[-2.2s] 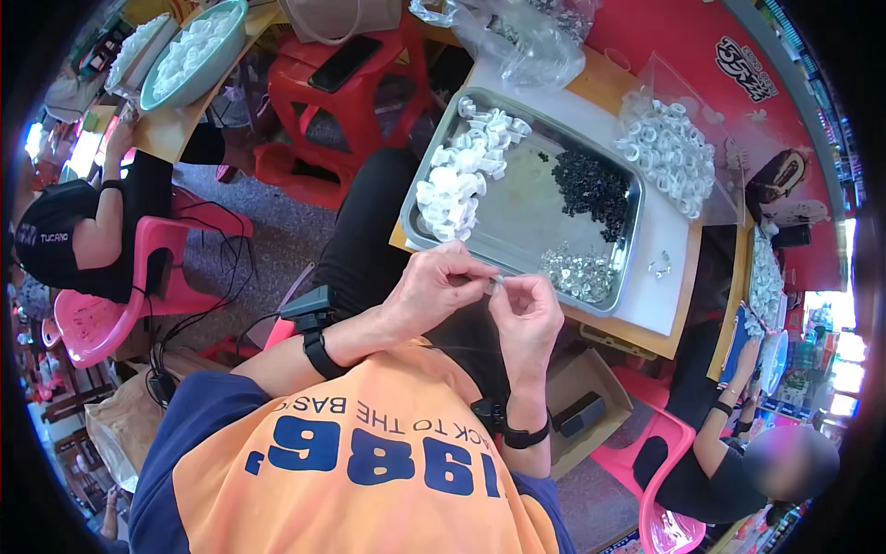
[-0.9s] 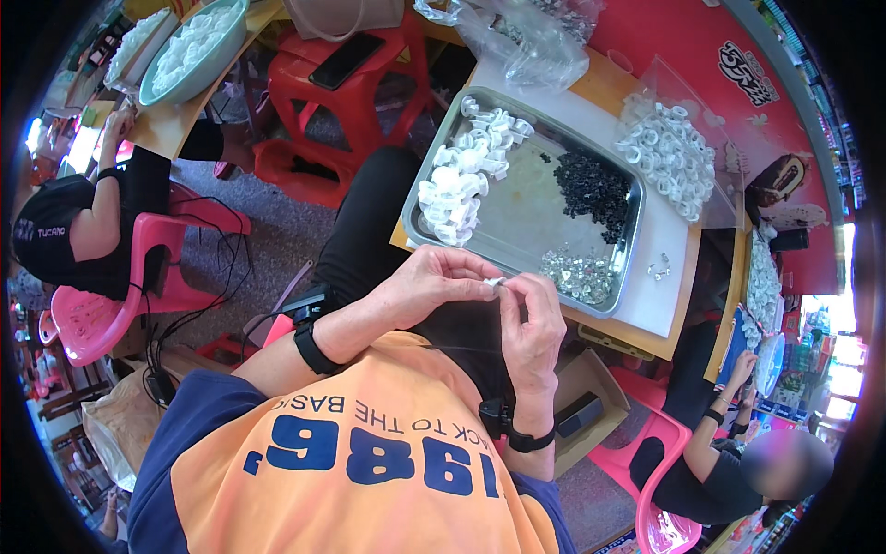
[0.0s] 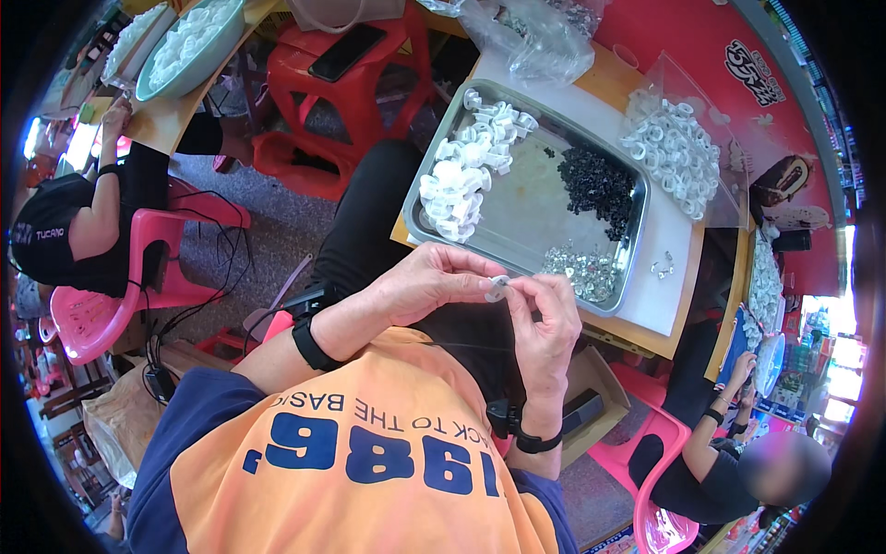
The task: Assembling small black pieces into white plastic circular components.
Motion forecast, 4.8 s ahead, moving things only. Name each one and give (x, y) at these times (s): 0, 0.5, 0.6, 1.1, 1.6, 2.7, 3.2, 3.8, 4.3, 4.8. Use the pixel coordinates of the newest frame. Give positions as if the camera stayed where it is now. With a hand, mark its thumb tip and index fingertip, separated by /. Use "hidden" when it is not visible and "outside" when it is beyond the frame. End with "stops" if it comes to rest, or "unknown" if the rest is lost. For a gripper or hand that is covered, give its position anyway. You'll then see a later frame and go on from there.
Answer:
small black piece: hidden (494, 282) (494, 282) (497, 280) (513, 286) (492, 287) stops

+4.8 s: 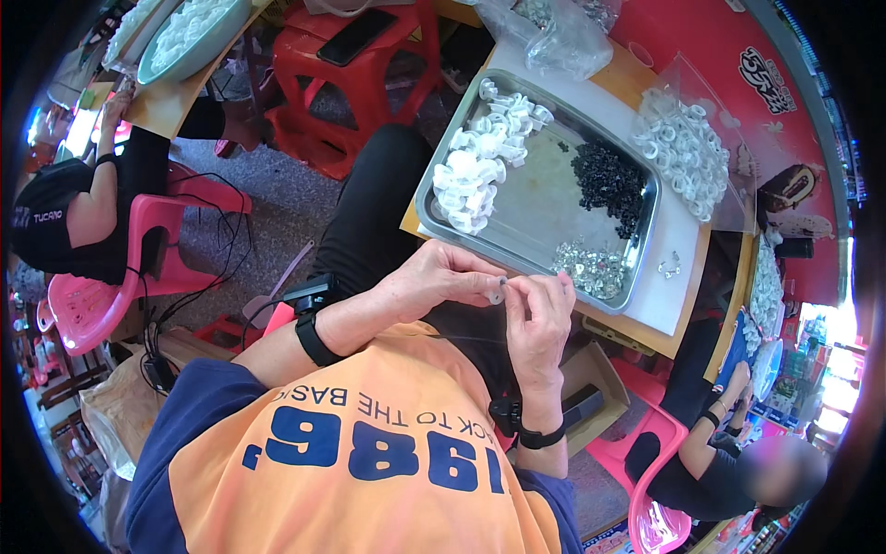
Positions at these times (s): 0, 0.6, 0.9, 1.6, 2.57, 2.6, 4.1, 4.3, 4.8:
small black piece: (503, 281) (507, 282) (509, 282) (522, 294) (508, 284) (507, 285) hidden hidden hidden
left hand: (491, 278)/(500, 273) (489, 270)/(501, 269) (495, 280)/(506, 275) (484, 259)/(498, 261) (494, 281)/(505, 274) (494, 280)/(506, 274) (486, 285)/(491, 274) (485, 287)/(489, 276) (490, 277)/(497, 272)
right hand: (507, 285)/(513, 284) (504, 283)/(512, 283) (511, 286)/(519, 286) (525, 297)/(530, 297) (512, 289)/(517, 290) (511, 289)/(517, 290) (504, 291)/(513, 289) (503, 291)/(512, 288) (507, 286)/(514, 281)

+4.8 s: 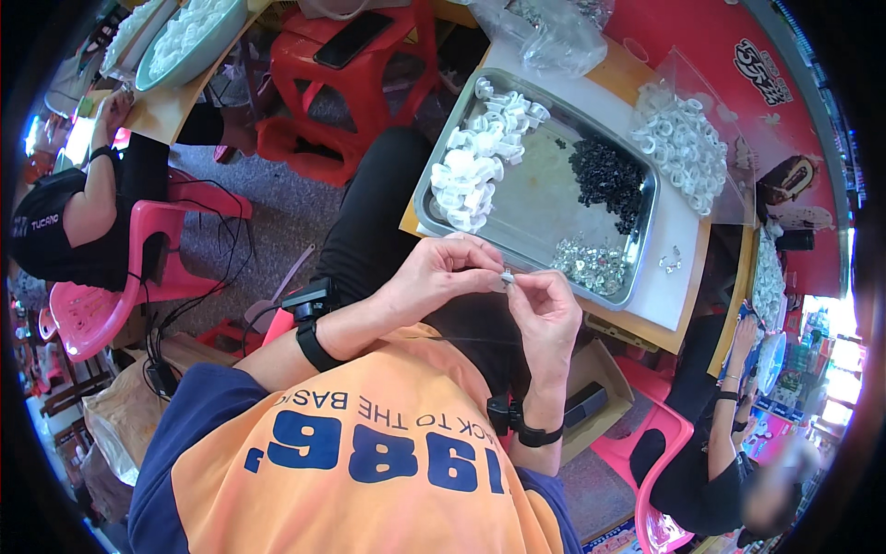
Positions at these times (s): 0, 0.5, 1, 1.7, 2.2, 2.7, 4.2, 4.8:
left hand: (491, 275)/(498, 270) (495, 292)/(509, 270) (497, 303)/(507, 281) (494, 286)/(506, 270) (488, 275)/(498, 271) (488, 268)/(499, 270) (491, 275)/(502, 268) (485, 283)/(494, 268)

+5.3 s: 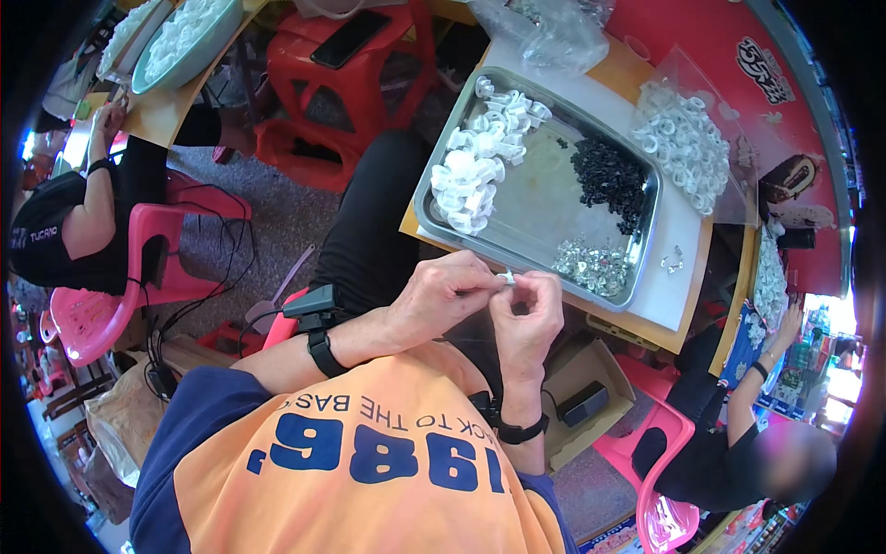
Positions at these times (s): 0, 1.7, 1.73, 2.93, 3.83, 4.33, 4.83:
white plastic circular component: hidden hidden hidden hidden (506, 182) (530, 198) (491, 266)
left hand: (486, 292)/(496, 277) (487, 290)/(500, 284) (490, 290)/(503, 282) (429, 201)/(440, 191) (446, 220)/(456, 218) (471, 223)/(482, 230) (488, 261)/(498, 243)
right hand: (504, 288)/(517, 277) (513, 293)/(522, 294) (514, 292)/(523, 293) (510, 185)/(514, 168) (505, 179)/(507, 172) (537, 213)/(538, 204) (591, 266)/(593, 258)

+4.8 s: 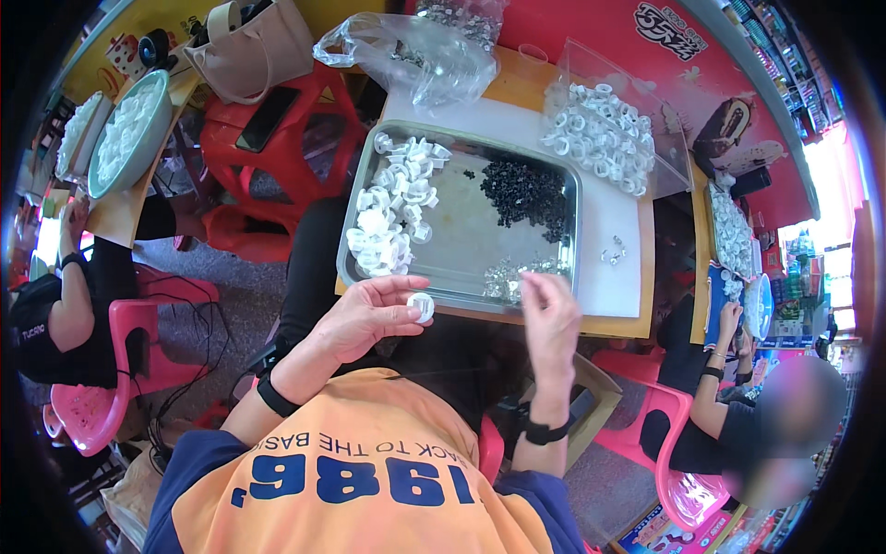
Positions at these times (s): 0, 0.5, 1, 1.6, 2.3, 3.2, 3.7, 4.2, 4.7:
white plastic circular component: (421, 307) (421, 323) (421, 317) hidden hidden (458, 296) (450, 308) (453, 293) (446, 295)
small silver metal clip: hidden (503, 264) (513, 259) (499, 265) (487, 268) (478, 287) (473, 294) (482, 298) (472, 302)
small silver metal clip: hidden hidden hidden (486, 271) (472, 235) stops
left hand: (414, 304)/(425, 284) (410, 316)/(424, 301) (416, 294)/(424, 297) (468, 276)/(472, 269) (478, 269)/(478, 267) (467, 270)/(469, 278) (462, 282)/(465, 291) (442, 283)/(470, 269) (427, 293)/(452, 271)
right hand: (520, 282)/(522, 274) (506, 263)/(508, 252) (508, 264)/(511, 244) (503, 266)/(509, 246) (493, 279)/(495, 257) (484, 293)/(491, 283) (479, 302)/(482, 295) (486, 303)/(494, 295) (475, 305)/(481, 295)

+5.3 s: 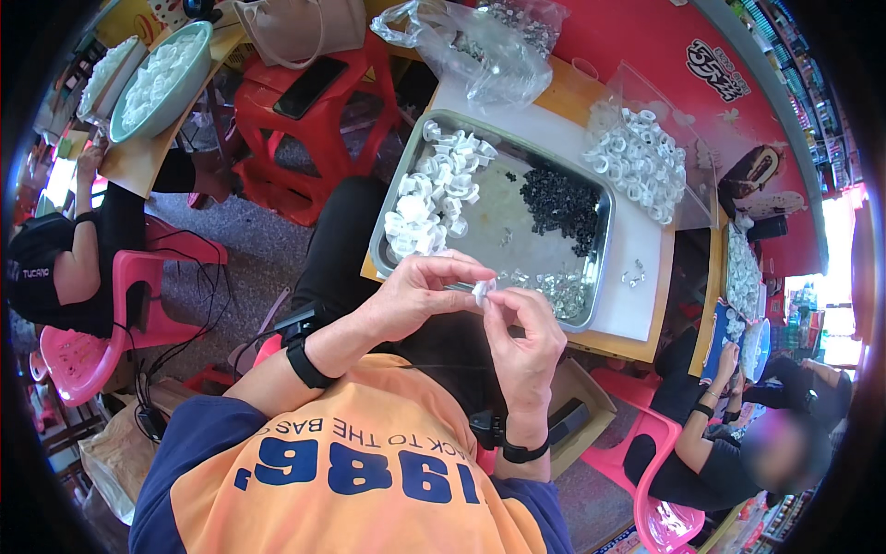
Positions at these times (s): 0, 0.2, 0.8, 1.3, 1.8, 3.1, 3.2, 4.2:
white plastic circular component: (483, 291) (481, 290) (475, 290) (476, 290) (464, 280) (439, 355) (440, 355) (424, 326)
left hand: (471, 298)/(490, 273) (472, 301)/(488, 275) (466, 301)/(479, 280) (464, 299)/(475, 274) (449, 288)/(458, 256) (430, 346)/(448, 340) (429, 345)/(448, 340) (414, 316)/(434, 307)
right hand: (489, 300)/(495, 292) (487, 302)/(493, 294) (480, 308)/(483, 296) (487, 310)/(491, 292) (481, 392)/(468, 372) (557, 233)/(559, 230) (561, 234)/(562, 232) (544, 254)/(539, 241)

